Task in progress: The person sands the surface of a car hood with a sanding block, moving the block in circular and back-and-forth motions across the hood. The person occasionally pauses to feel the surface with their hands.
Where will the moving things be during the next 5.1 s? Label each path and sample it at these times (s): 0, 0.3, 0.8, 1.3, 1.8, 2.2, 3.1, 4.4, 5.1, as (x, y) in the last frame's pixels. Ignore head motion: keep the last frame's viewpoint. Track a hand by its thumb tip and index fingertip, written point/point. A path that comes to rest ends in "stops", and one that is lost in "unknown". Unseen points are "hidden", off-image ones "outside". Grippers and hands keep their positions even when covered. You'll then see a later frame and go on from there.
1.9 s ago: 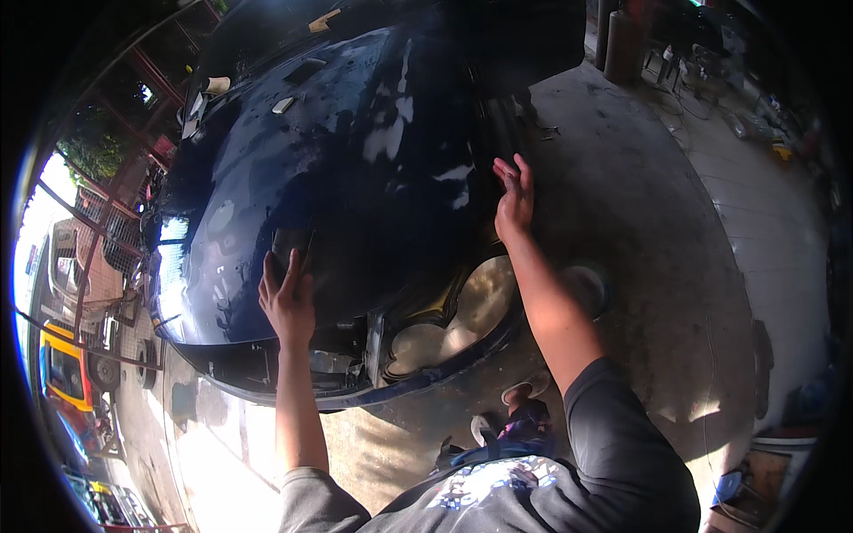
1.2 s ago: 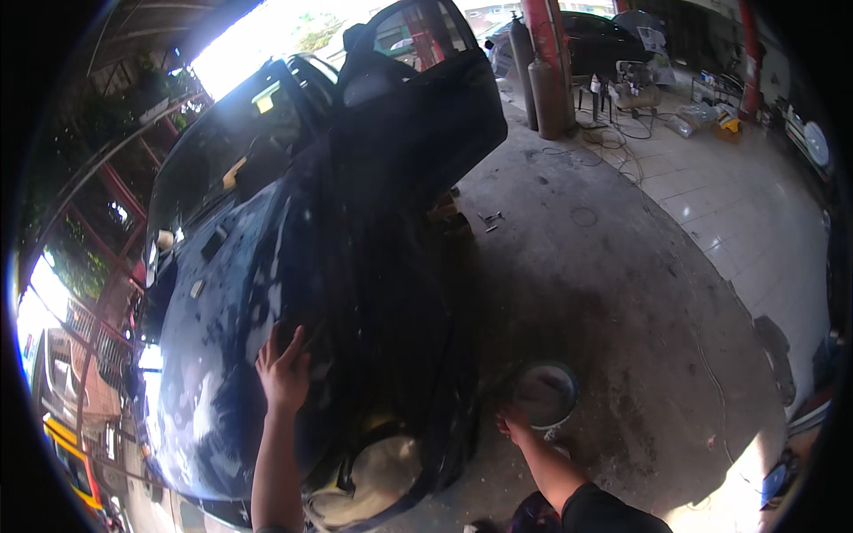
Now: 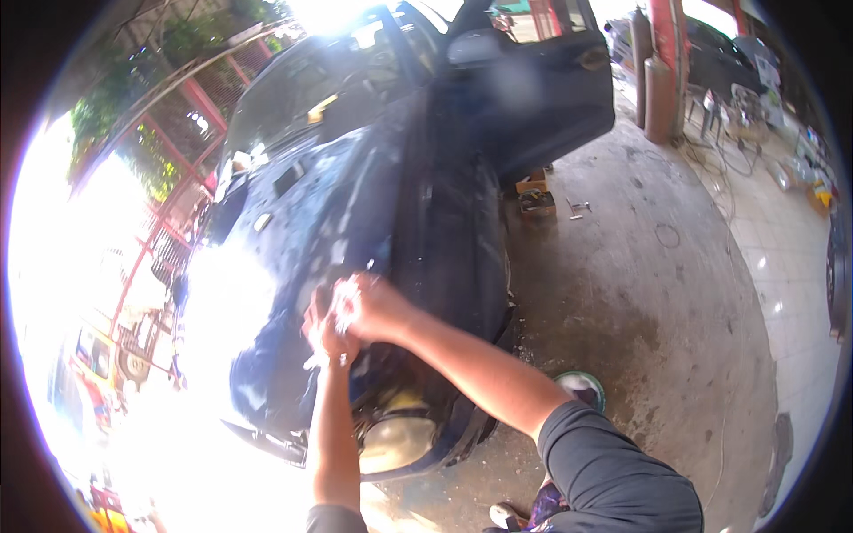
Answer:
black sanding block: (324, 296) (324, 371) (342, 373) (343, 377) (326, 357) (347, 366) (312, 324) (311, 337) (321, 334)
left hand: (352, 309)/(339, 284) (347, 383)/(332, 358) (362, 379)/(349, 350) (354, 381)/(344, 355) (350, 373)/(340, 345) (369, 382)/(359, 354) (347, 354)/(330, 328) (346, 358)/(326, 333) (355, 355)/(337, 329)
right hand: (347, 315)/(347, 311) (385, 269)/(390, 243) (380, 275)/(385, 248) (377, 289)/(382, 250) (383, 284)/(382, 251) (383, 285)/(382, 251) (388, 278)/(384, 250) stops

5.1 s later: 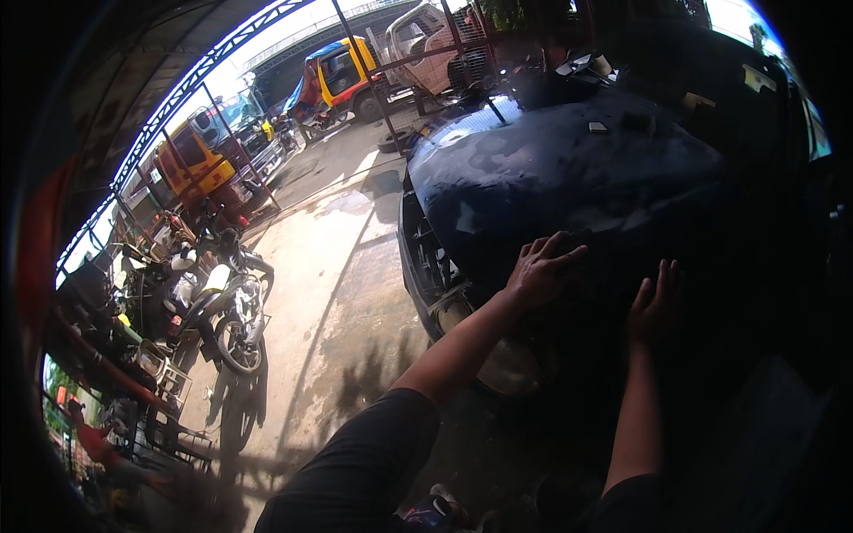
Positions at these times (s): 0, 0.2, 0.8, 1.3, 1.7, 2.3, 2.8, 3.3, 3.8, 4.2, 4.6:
black sanding block: (569, 249) (567, 296) (571, 247) (590, 237) (595, 269) (564, 291) (566, 274) (589, 275) (608, 267) (575, 307) (562, 311)
left hand: (568, 290)/(583, 261) (562, 312)/(580, 287) (571, 287)/(586, 259) (573, 292)/(594, 269) (579, 309)/(600, 288) (571, 312)/(591, 289) (569, 304)/(589, 279) (596, 308)/(605, 276) (534, 259)/(540, 224) (529, 230)/(524, 201) (525, 227)/(520, 200)
right hand: (650, 278)/(666, 259) (650, 279)/(665, 259) (648, 280)/(665, 261) (646, 281)/(662, 261) (649, 280)/(661, 261) (653, 281)/(662, 263) (654, 280)/(663, 263) (644, 270)/(653, 273) (596, 270)/(627, 269) (567, 310)/(580, 296) (558, 312)/(573, 297)

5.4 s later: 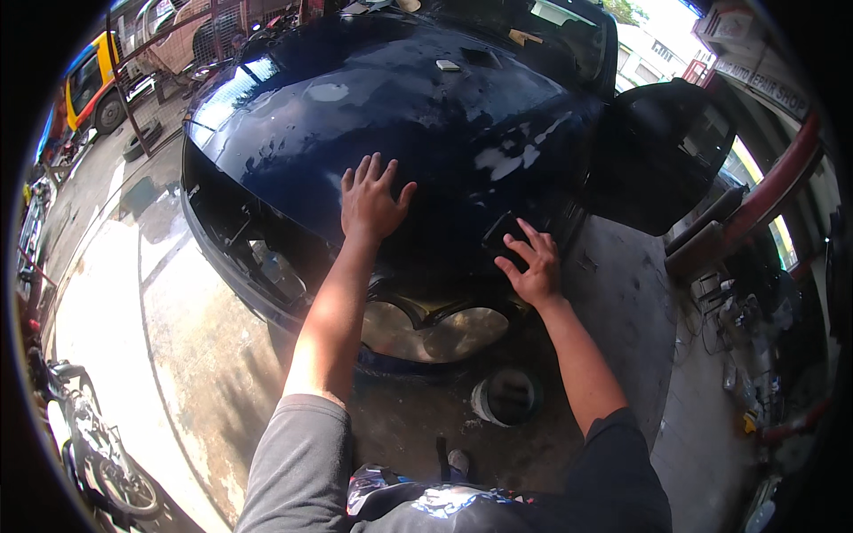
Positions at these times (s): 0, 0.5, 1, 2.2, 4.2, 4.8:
black sanding block: (504, 236) (515, 228) (486, 257) (521, 241) (483, 245) (540, 197)
left hand: (410, 183)/(390, 159) (409, 185)/(391, 161) (409, 184)/(392, 163) (413, 181)/(400, 170) (403, 201)/(397, 178) (395, 194)/(388, 176)
right hand: (491, 256)/(502, 236) (497, 254)/(508, 236) (488, 261)/(496, 240) (504, 246)/(514, 228) (499, 240)/(510, 218) (534, 198)/(548, 181)

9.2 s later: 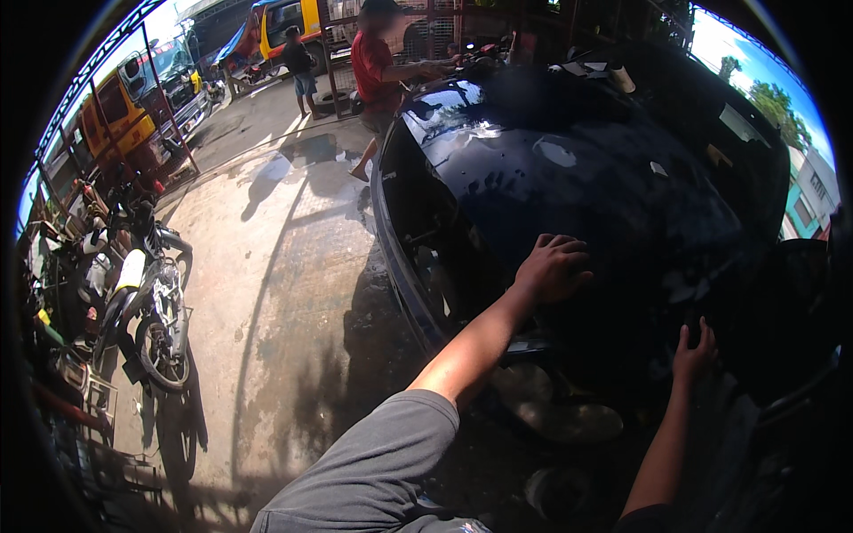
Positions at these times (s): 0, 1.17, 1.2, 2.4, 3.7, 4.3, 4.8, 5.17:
black sanding block: (692, 328) (692, 329) (692, 329) (692, 328) hidden (690, 332) (666, 339) (626, 359)

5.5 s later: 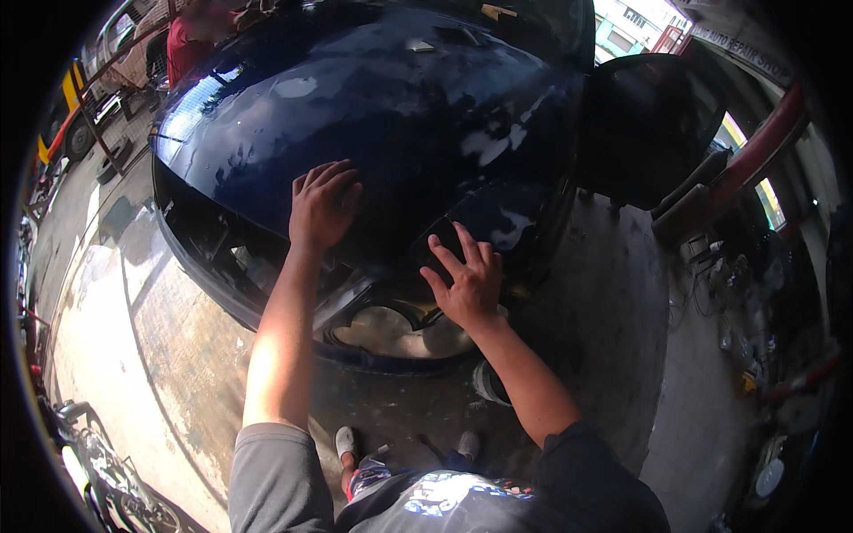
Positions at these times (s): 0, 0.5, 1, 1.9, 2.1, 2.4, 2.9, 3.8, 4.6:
black sanding block: (448, 249) (463, 245) (498, 219) (514, 186) (456, 250) (480, 199) (461, 238) (494, 223) (530, 206)
right hand: (449, 247)/(457, 218) (460, 250)/(463, 221) (475, 227)/(480, 203) (491, 206)/(501, 183) (456, 252)/(457, 224) (468, 228)/(474, 200) (457, 246)/(458, 218) (478, 229)/(486, 202) (512, 217)/(525, 195)

